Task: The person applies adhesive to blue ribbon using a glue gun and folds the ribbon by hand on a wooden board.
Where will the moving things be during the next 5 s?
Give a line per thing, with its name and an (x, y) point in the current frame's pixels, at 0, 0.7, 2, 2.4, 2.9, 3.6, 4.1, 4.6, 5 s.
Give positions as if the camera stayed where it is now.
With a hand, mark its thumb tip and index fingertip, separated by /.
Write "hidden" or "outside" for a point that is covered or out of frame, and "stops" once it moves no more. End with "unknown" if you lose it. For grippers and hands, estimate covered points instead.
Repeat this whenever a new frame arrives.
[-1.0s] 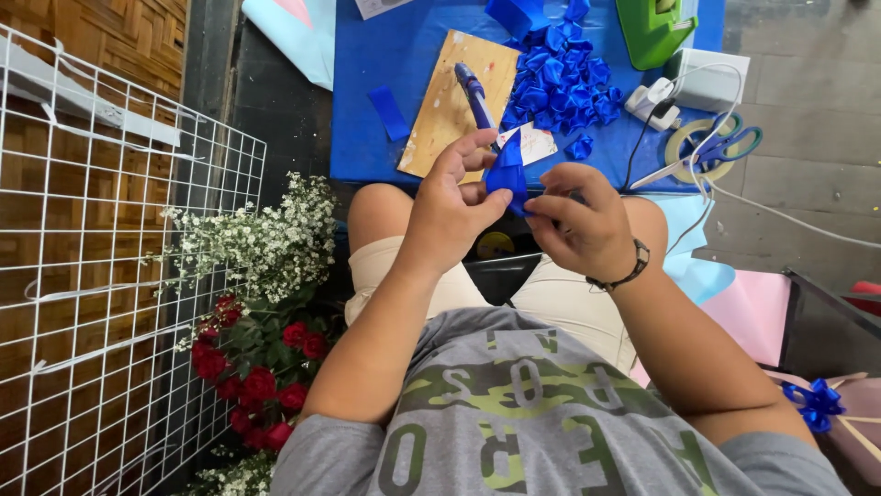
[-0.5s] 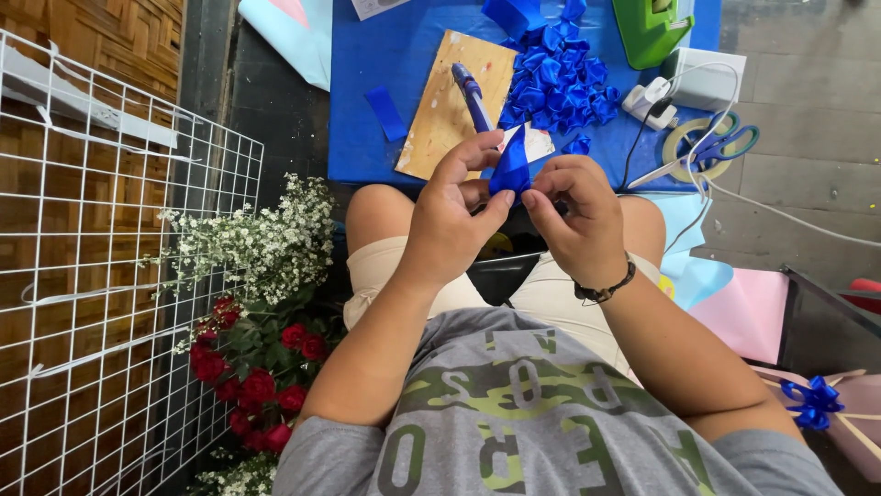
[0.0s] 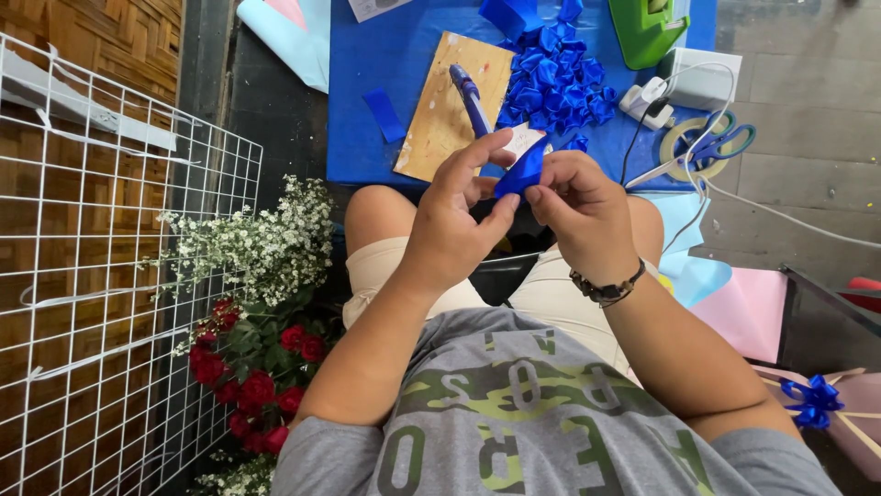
folded blue satin ribbon piece: (520, 172) (513, 170) (508, 175) (508, 182) (509, 177) (510, 172) (507, 168) (499, 191) (509, 227)
left hand: (516, 203)/(504, 132) (514, 200)/(482, 129) (517, 198)/(493, 142) (516, 202)/(489, 147) (511, 200)/(484, 151) (512, 193)/(485, 144) (506, 191)/(479, 141) (494, 213)/(477, 159) (515, 288)/(513, 278)
right hand: (527, 188)/(535, 190) (527, 193)/(525, 191) (541, 177)/(524, 182) (534, 183)/(533, 171) (530, 173)/(522, 189) (526, 176)/(519, 187) (523, 179)/(514, 178) (508, 268)/(489, 250) (528, 237)/(523, 234)

